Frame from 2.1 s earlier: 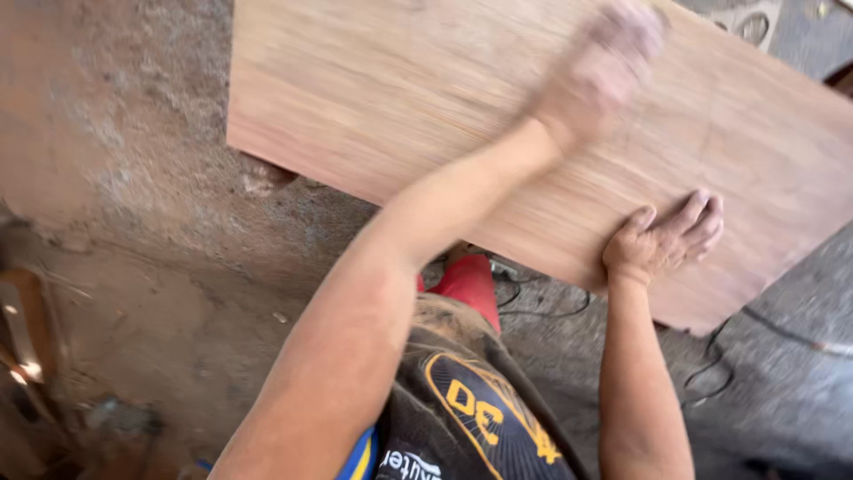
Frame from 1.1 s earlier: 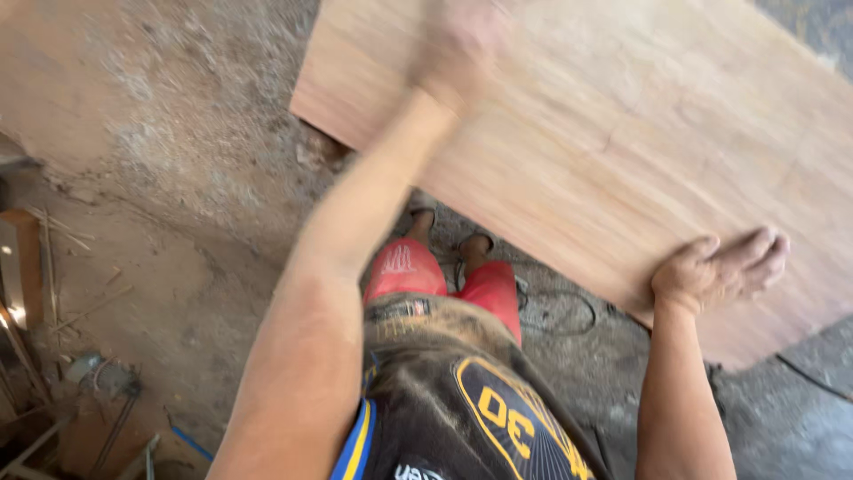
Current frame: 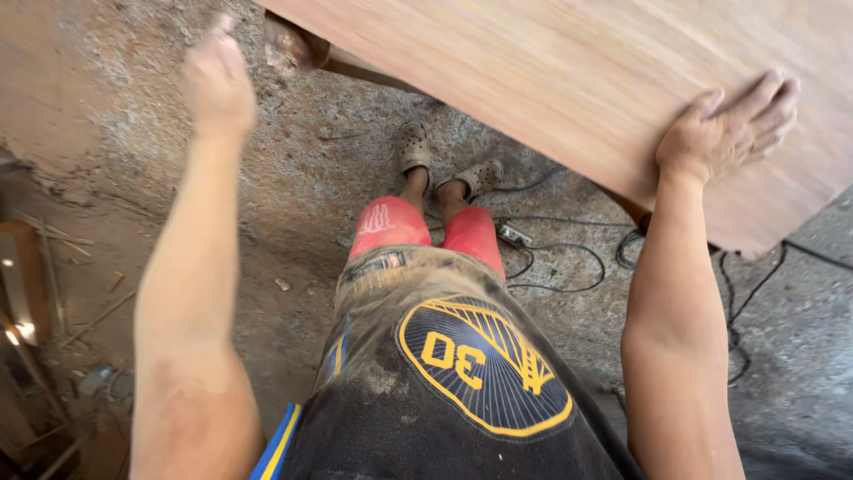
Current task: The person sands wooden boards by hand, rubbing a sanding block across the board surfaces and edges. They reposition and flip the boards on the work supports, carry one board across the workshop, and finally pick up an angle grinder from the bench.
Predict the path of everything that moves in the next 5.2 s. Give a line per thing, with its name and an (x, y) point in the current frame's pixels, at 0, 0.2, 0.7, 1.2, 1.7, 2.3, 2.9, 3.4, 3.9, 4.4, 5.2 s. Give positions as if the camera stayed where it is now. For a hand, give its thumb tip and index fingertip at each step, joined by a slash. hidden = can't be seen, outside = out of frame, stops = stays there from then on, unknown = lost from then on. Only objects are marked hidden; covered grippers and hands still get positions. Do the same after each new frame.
sandpaper sanding block: hidden (408, 165) (477, 178) (652, 107) outside outside outside outside (669, 38) (607, 11) outside
left hand: (239, 46)/(253, 35) (389, 158)/(399, 146) (465, 159)/(463, 154) unknown
right hand: (713, 103)/(780, 72) (688, 100)/(757, 68) (491, 170)/(479, 145) (641, 97)/(678, 75) (404, 2)/outside (421, 22)/outside (420, 32)/outside (497, 15)/outside (622, 17)/outside unknown

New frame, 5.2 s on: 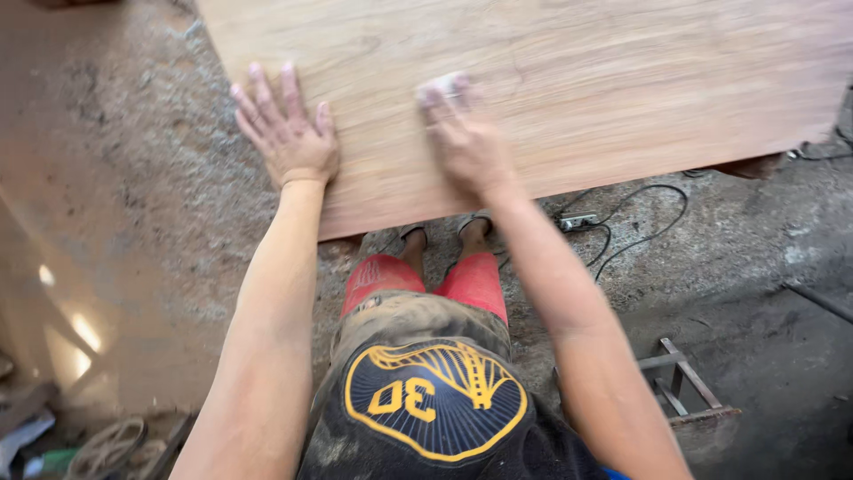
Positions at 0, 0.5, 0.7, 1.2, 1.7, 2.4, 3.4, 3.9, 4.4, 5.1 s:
sandpaper sanding block: (444, 93) (424, 75) outside outside outside (778, 13) (803, 78) (740, 103) (685, 126) (354, 178)
left hand: (326, 104)/(284, 61) (349, 19)/(272, 2) outside (345, 5)/outside outside outside outside outside (332, 1)/outside (278, 63)/(253, 52)
right hand: (442, 115)/(436, 79) (440, 98)/(437, 60) outside outside outside (759, 16)/(761, 3) (755, 75)/(786, 47) unknown

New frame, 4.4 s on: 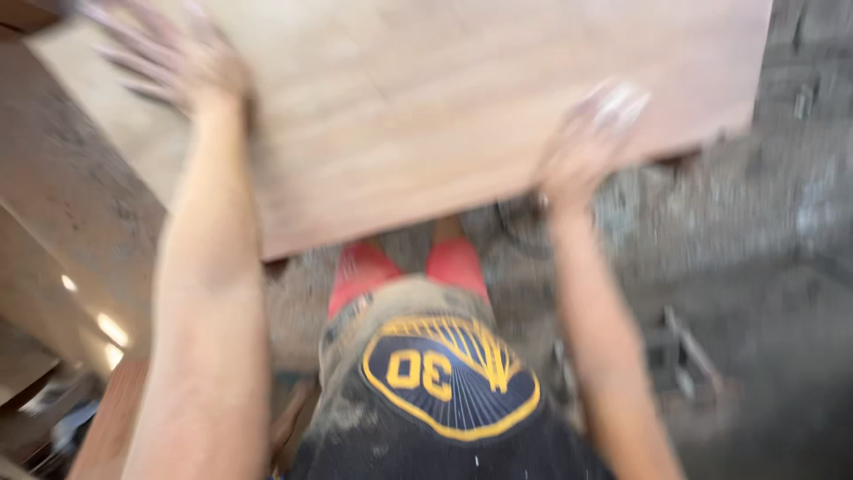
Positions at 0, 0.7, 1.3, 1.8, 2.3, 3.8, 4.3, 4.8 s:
sandpaper sanding block: (618, 104) (311, 175) (296, 185) (307, 121) outside hidden outside outside
left hand: (196, 19)/(124, 5) (157, 92)/(140, 79) unknown
right hand: (574, 131)/(599, 94) (271, 222)/(241, 197) (277, 231)/(246, 216) (241, 189)/(216, 165) outside unknown

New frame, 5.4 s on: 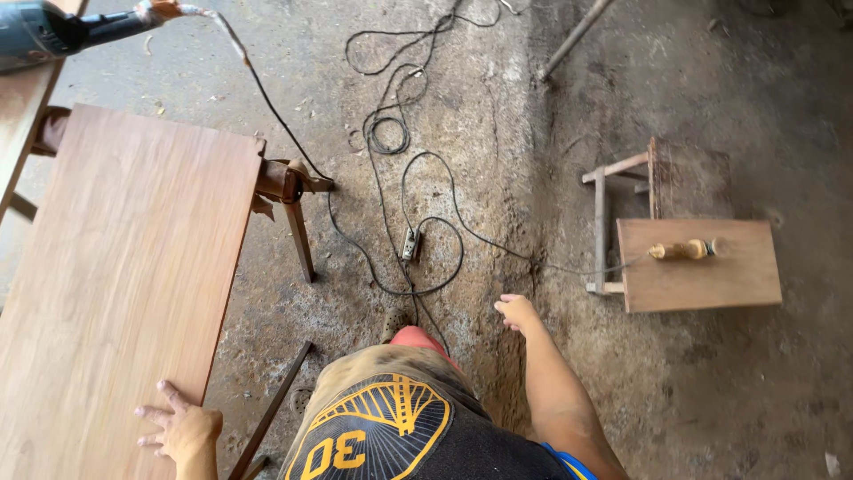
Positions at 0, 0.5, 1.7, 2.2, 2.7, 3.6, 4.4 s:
rectangular wooden board: (120, 293) (120, 293) outside outside outside (81, 323) (263, 277)
left hand: (206, 413)/(159, 381) (200, 406)/(157, 377) outside outside outside outside outside
right hand: (488, 300)/(494, 292) (477, 298)/(479, 288) (186, 308)/(184, 305) (156, 296)/(149, 296) (28, 256)/outside (105, 213)/(85, 205) (373, 241)/(358, 222)

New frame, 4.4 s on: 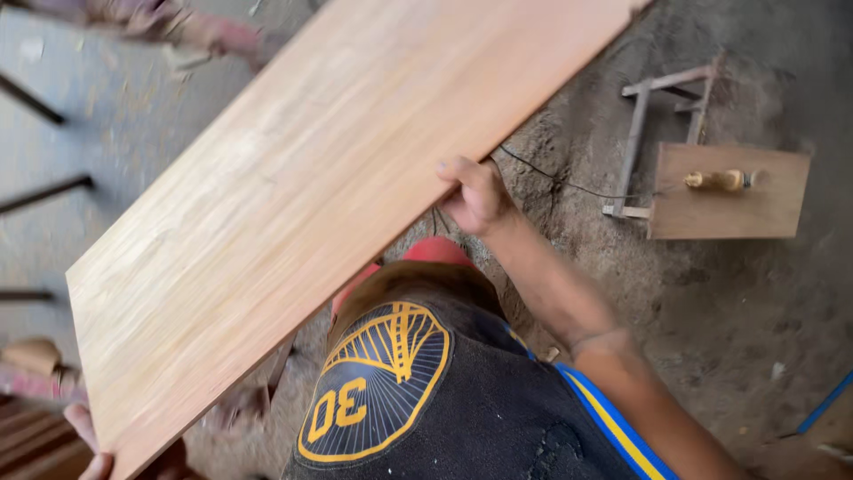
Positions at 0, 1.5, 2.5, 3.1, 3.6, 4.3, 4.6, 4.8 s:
rectangular wooden board: (320, 200) outside outside outside outside outside outside outside
left hand: (109, 445)/(79, 399) outside outside outside outside outside outside outside
right hand: (448, 166)/(425, 140) outside outside outside outside outside outside outside

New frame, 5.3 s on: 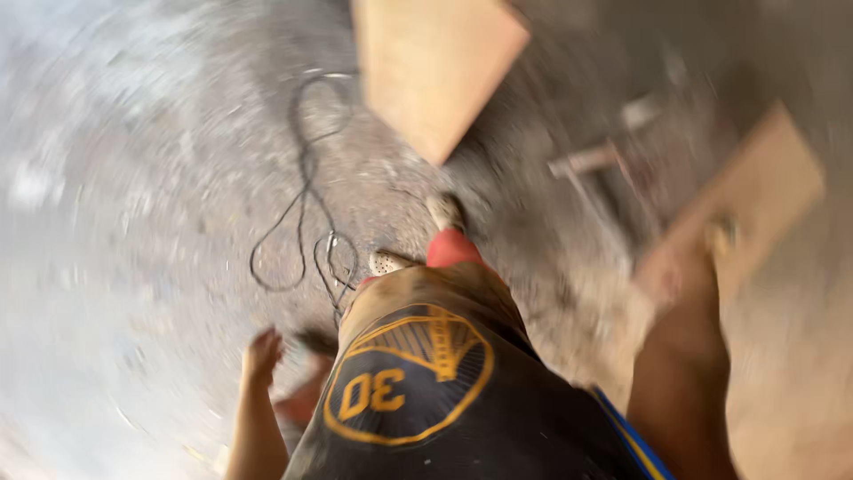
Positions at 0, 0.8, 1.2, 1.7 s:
left hand: (285, 322)/(283, 313) (450, 365)/(446, 364) (504, 365)/(497, 361) (489, 477)/(486, 472)
right hand: (657, 243)/(681, 222) (427, 165)/(418, 147) (407, 236)/(391, 224) (433, 310)/(420, 291)

